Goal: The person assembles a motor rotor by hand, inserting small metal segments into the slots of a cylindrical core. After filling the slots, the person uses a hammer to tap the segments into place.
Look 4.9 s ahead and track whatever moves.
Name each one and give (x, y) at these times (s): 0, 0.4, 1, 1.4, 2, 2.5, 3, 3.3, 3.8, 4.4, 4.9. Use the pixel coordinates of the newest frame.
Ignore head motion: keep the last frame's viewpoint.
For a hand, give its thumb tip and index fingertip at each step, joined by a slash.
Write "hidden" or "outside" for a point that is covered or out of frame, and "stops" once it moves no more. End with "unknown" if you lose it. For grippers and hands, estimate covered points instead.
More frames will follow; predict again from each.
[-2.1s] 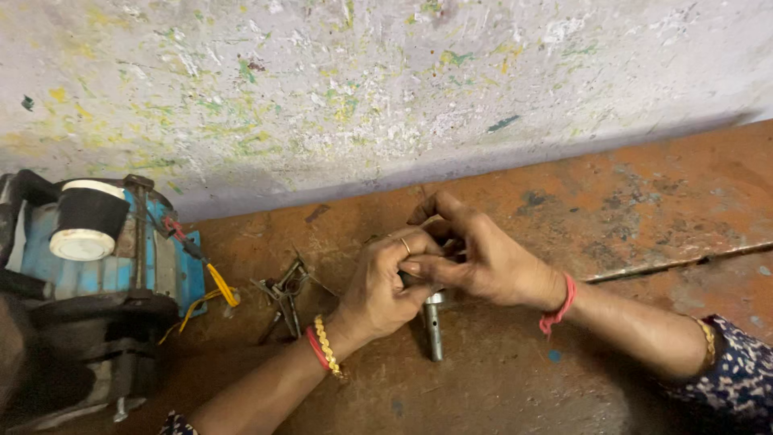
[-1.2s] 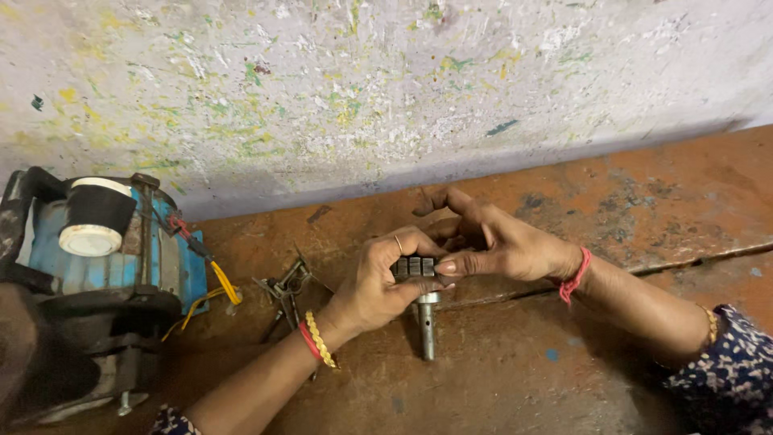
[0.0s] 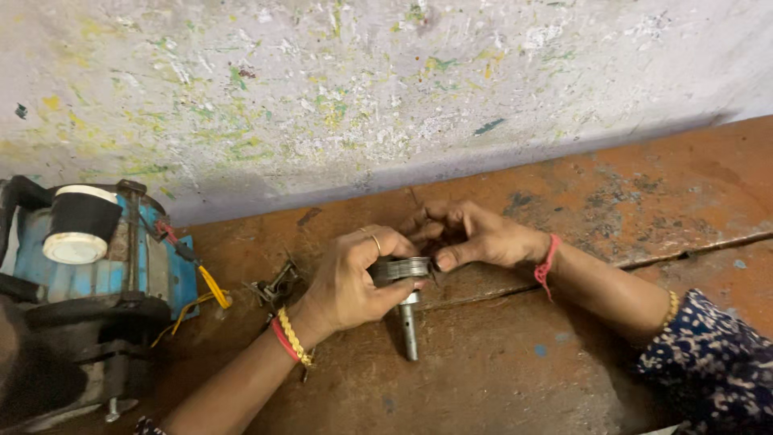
slotted metal rotor with shaft: (403, 275) (402, 275) (400, 284) (407, 293) (405, 292) (409, 291) (409, 292) (404, 277) stops
dark brown sandpaper piece: (435, 265) (431, 259) (413, 274) (417, 260) (421, 257) (423, 256) (423, 255) (439, 257) (423, 275) (430, 273) (430, 270)
left hand: (418, 283)/(406, 259) (435, 281)/(414, 253) (425, 277)/(403, 255) (427, 279)/(403, 260) (422, 277)/(401, 260) (421, 277)/(401, 258) (427, 273)/(403, 256) (426, 276)/(403, 254) (427, 279)/(403, 259) stops
right hand: (436, 269)/(402, 237) (436, 262)/(410, 227) (409, 263)/(398, 216) (389, 271)/(397, 229) (392, 272)/(395, 231) (394, 267)/(403, 223) (393, 272)/(400, 222) (411, 281)/(392, 214) (408, 269)/(392, 209) (413, 268)/(389, 213) (416, 270)/(398, 211)

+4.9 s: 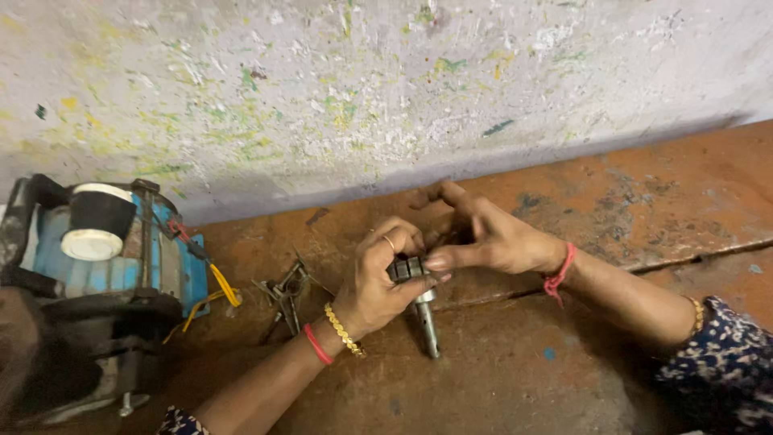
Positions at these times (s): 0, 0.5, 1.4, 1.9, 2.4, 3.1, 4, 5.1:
dark brown sandpaper piece: (440, 267) (438, 263) (435, 255) (444, 262) (432, 275) (434, 262) (429, 255) (439, 257)
left hand: (439, 279)/(414, 258) (439, 275)/(418, 251) (446, 274)/(410, 258) (427, 261)/(415, 263) (446, 302)/(421, 254) (443, 281)/(422, 257) (430, 276)/(419, 257) (445, 277)/(423, 253)
right hand: (427, 267)/(408, 208) (438, 237)/(429, 221) (425, 266)/(424, 247) (442, 235)/(424, 235) (424, 267)/(409, 216) (424, 269)/(401, 243) (414, 274)/(402, 219) (430, 271)/(397, 214)

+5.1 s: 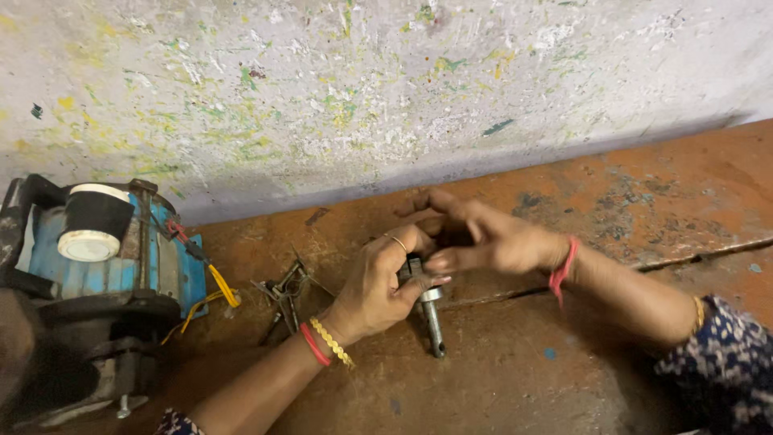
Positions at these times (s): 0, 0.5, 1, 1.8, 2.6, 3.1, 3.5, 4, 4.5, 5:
right hand: (431, 273)/(398, 216) (432, 273)/(403, 220) (432, 276)/(399, 230) (439, 269)/(397, 212) (432, 268)/(402, 235) (435, 282)/(401, 239) (430, 278)/(395, 242) (423, 286)/(401, 253) (420, 286)/(403, 242) (417, 282)/(405, 246)

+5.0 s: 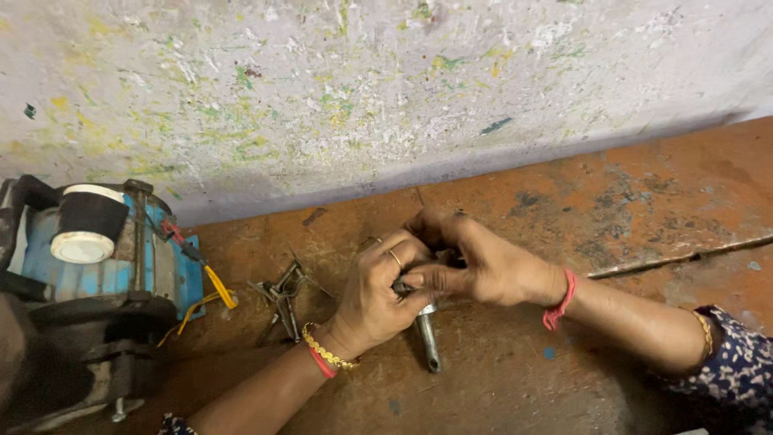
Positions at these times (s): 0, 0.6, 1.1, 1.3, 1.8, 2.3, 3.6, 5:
slotted metal rotor with shaft: (419, 294) (422, 292) (427, 284) (423, 279) (411, 269) (410, 268) (416, 283) (413, 268)
left hand: (448, 289)/(427, 266) (447, 285)/(425, 268) (453, 291)/(434, 267) (453, 288)/(440, 256) (449, 276)/(429, 252) (447, 271)/(434, 249) (435, 270)/(424, 250) (445, 277)/(420, 254)
right hand: (417, 286)/(405, 249) (428, 290)/(405, 254) (450, 274)/(408, 242) (444, 266)/(411, 234) (432, 260)/(403, 225) (430, 258)/(400, 223) (414, 273)/(403, 229) (433, 264)/(401, 210)

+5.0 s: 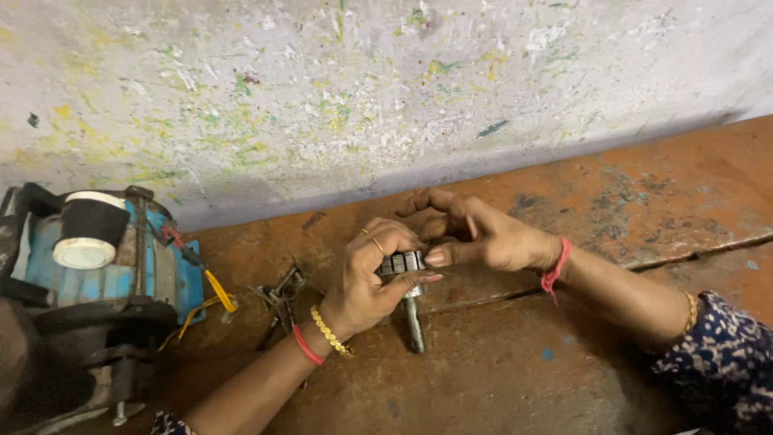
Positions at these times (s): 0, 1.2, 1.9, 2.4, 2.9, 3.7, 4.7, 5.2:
slotted metal rotor with shaft: (406, 269) (407, 278) (411, 285) stops
left hand: (437, 277)/(412, 255) (439, 291)/(427, 264) (432, 277)/(420, 257) (417, 281)/(417, 256) (423, 281)/(417, 258) (418, 282)/(417, 257) (416, 281)/(416, 256) (427, 278)/(418, 256)
right hand: (424, 265)/(393, 212) (428, 268)/(398, 216) (411, 278)/(394, 236) (407, 285)/(405, 232) (407, 282)/(405, 236) (412, 281)/(407, 234) (400, 279)/(407, 228) (413, 282)/(394, 231)

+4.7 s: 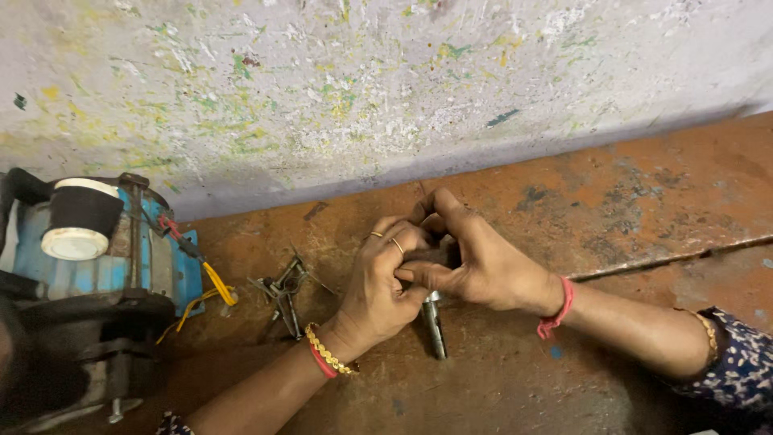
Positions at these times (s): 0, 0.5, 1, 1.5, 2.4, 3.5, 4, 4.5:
slotted metal rotor with shaft: (426, 290) (423, 286) (420, 275) (417, 266) (416, 271) (417, 277) (417, 275) (417, 267)
dark brown sandpaper piece: (430, 256) (429, 257) (452, 258) (432, 239) (430, 241) (422, 244) (426, 245) (437, 243)
left hand: (424, 276)/(425, 251) (436, 273)/(426, 251) (449, 284)/(427, 261) (447, 270)/(426, 244) (431, 259)/(417, 242) (421, 261)/(418, 240) (422, 261)/(418, 243) (432, 261)/(421, 239)
right hand: (408, 275)/(415, 222) (421, 278)/(401, 225) (453, 267)/(413, 216) (420, 258)/(420, 208) (414, 265)/(408, 240) (407, 259)/(413, 227) (410, 266)/(417, 241) (425, 266)/(413, 235)

